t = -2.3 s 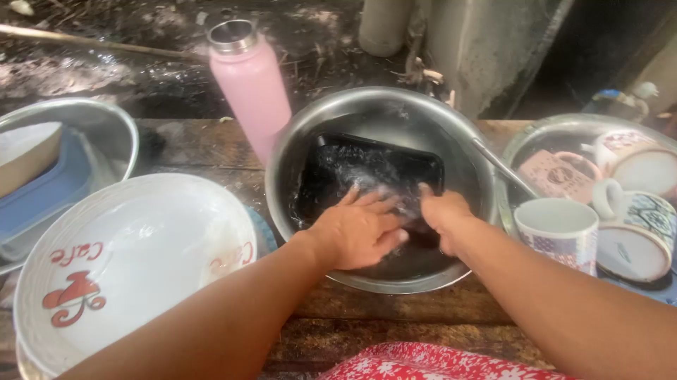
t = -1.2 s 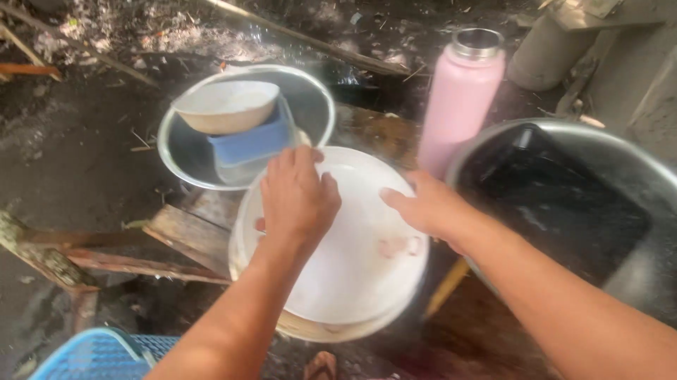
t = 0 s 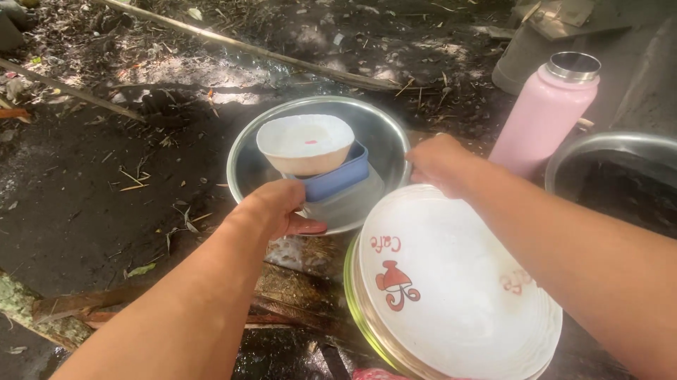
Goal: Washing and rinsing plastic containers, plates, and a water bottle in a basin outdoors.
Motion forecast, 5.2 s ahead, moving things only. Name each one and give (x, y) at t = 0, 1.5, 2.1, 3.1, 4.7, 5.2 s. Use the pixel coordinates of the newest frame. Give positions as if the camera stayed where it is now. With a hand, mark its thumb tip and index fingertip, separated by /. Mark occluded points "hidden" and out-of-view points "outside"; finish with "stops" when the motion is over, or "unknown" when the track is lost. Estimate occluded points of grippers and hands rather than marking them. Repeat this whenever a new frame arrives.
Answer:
shiny steel basin: (319, 166) (277, 189) (277, 189) (247, 176) hidden outside
white oval bowl with pink flowers: (306, 145) outside (671, 223) (622, 232) outside outside
blue plastic lunch box: (336, 176) (657, 247) (642, 230) (645, 223) stops
large clear rectangular container: (347, 203) (618, 288) (592, 242) (612, 234) stops
left hand: (309, 193)/(315, 186) (589, 242)/(544, 235) (531, 191)/(519, 190) (327, 188)/(317, 189) unknown
right hand: (407, 153)/(408, 159) outside/(644, 210) (612, 253)/(597, 258) (621, 260)/(609, 260) outside outside

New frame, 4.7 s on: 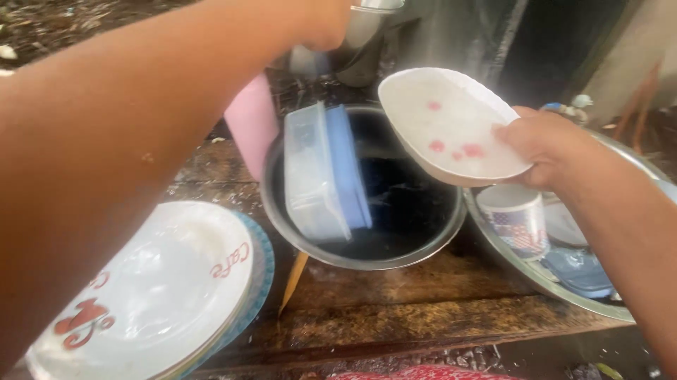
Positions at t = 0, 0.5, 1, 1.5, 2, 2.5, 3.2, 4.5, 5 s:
shiny steel basin: hidden (366, 51) (351, 60) (360, 62) (363, 69) (363, 65) (397, 66) (9, 150) (19, 207)
white oval bowl with pink flowers: (453, 127) (505, 118) (481, 93) (488, 81) (488, 78) (560, 57) (457, 116) (388, 136) (401, 128)
right hand: (495, 128)/(484, 120) (554, 111)/(542, 107) (531, 84)/(526, 85) (555, 50)/(544, 59) (543, 69)/(546, 46) (574, 89)/(637, 27) (476, 131)/(505, 83) (422, 168)/(421, 143) (422, 172)/(417, 160)

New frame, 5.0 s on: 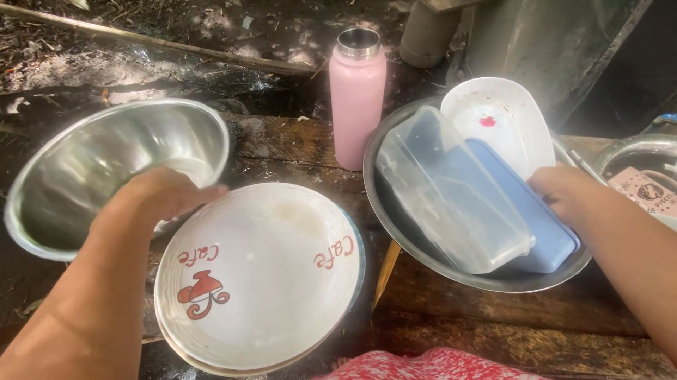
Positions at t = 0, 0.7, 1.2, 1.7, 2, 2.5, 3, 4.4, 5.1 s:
shiny steel basin: (118, 177) (138, 176) stops
white oval bowl with pink flowers: (497, 129) (471, 144) (497, 161) (506, 160) (512, 149) (512, 152) (523, 151) (483, 112) (277, 95)
left hand: (213, 190)/(185, 200) (537, 191)/(508, 194) (521, 186)/(480, 192) (504, 192)/(497, 184) (532, 179)/(490, 133) (556, 160)/(507, 129) (577, 186)/(555, 196) (443, 22)/(442, 67) (186, 136)/(214, 104)
right hand: (518, 179)/(508, 165) (499, 191)/(505, 178) (501, 197)/(489, 182) (533, 195)/(523, 172) (552, 165)/(543, 156) (565, 148)/(542, 156) (576, 138)/(536, 146) (505, 66)/(477, 87) (414, 83)/(405, 103)

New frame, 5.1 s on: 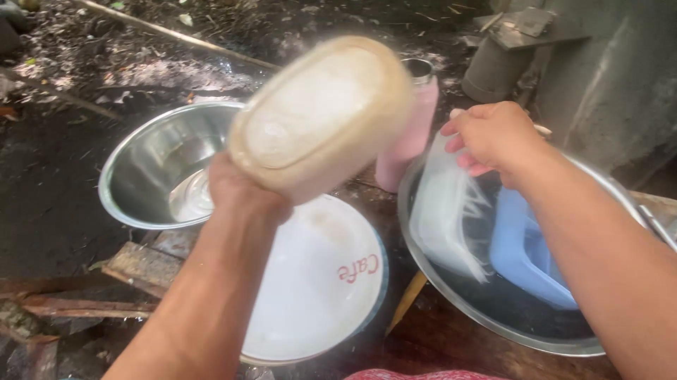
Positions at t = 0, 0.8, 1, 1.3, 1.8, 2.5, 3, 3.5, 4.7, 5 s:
white oval bowl with pink flowers: (319, 118) (218, 177) (210, 177) stops
blue plastic lunch box: (529, 248) (529, 248) (529, 248) (535, 243) (532, 228) (531, 219) (545, 204) (620, 171) (251, 133) (188, 165)
left hand: (238, 145)/(265, 118) (197, 191)/(164, 198) (212, 171)/(176, 168) (346, 116)/(340, 90) (484, 256)/(480, 253) (452, 239)/(452, 229) (461, 187)/(470, 213) (498, 159)/(487, 196) (197, 150)/(221, 156) (152, 167)/(172, 179)
right hand: (457, 115)/(446, 133) (420, 147)/(420, 158) (433, 137)/(434, 148) (522, 191)/(543, 191) (493, 244)/(495, 228) (498, 241)/(498, 210) (515, 199)/(499, 185) (612, 147)/(566, 133) (437, 154)/(446, 162) (416, 163)/(435, 173)

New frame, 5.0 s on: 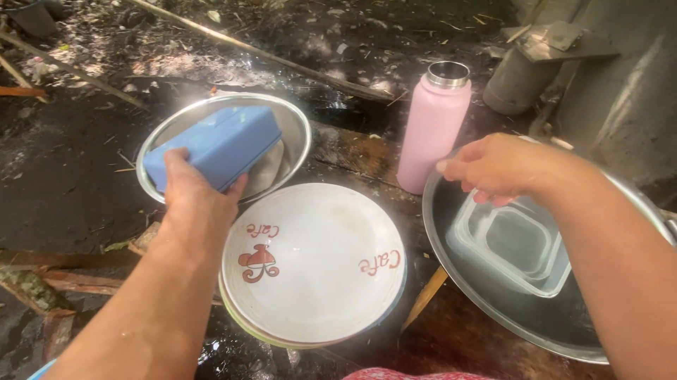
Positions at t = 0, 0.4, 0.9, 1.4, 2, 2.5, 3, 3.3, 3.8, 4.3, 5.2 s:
blue plastic lunch box: (215, 148) (239, 153) (222, 156) stops
large clear rectangular container: (511, 234) (511, 234) (525, 209) (534, 195) (537, 188) (565, 222) stops
small clear square container: (514, 241) (514, 241) (514, 241) (554, 199) (545, 209) (525, 226) (542, 182) (512, 212) (506, 200) (522, 207) (533, 221)
left hand: (180, 146)/(194, 161) (218, 157)/(189, 168) (496, 236)/(496, 230) (479, 263)/(473, 240) (478, 258)/(483, 243) (472, 255)/(491, 220) (468, 172)/(503, 184) (467, 195)/(507, 203) (452, 173)/(473, 190) (485, 168)/(496, 185) (565, 183)/(512, 195)
right hand: (437, 166)/(453, 178) (490, 184)/(492, 197) (479, 247)/(480, 227) (486, 236)/(488, 223) (477, 250)/(485, 238) (482, 273)/(483, 252) (474, 222)/(468, 198) (462, 237)/(461, 232) (515, 208)/(497, 223) (562, 161)/(524, 156) (540, 177)/(524, 184)

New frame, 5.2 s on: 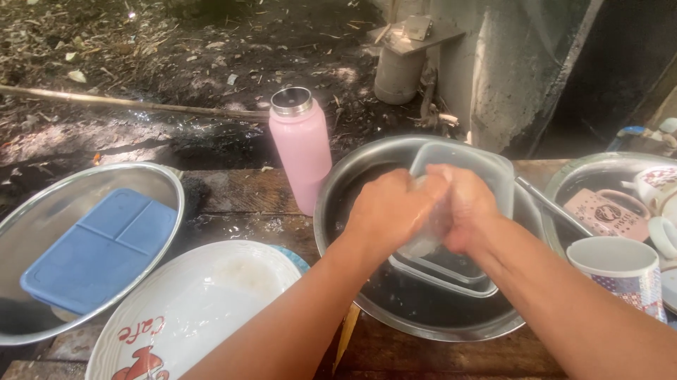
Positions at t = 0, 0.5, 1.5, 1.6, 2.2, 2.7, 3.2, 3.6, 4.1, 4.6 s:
large clear rectangular container: (457, 216) (457, 216) (457, 216) (457, 216) (430, 200) (452, 196) stops
small clear square container: (425, 220) (251, 161) (141, 239) stops
medium clear square container: (450, 259) (450, 259) (450, 259) (435, 242) (453, 223) (463, 201) (457, 207) (454, 211) (452, 240) (444, 227)
left hand: (441, 176)/(411, 193) (243, 161)/(259, 176) (283, 174)/(269, 150) (360, 195)/(359, 180) (409, 246)/(391, 200) (393, 233)/(388, 241) (412, 244)/(402, 240) (410, 210)/(429, 232) (384, 209)/(413, 240) (378, 209)/(403, 234)
right hand: (435, 165)/(425, 175) (348, 175)/(339, 173) (432, 229)/(438, 223) (429, 258)/(435, 240) (410, 278)/(414, 272) (413, 248)/(412, 213) (424, 256)/(407, 219) (423, 248)/(400, 218) (413, 251)/(404, 220) (413, 256)/(403, 228)

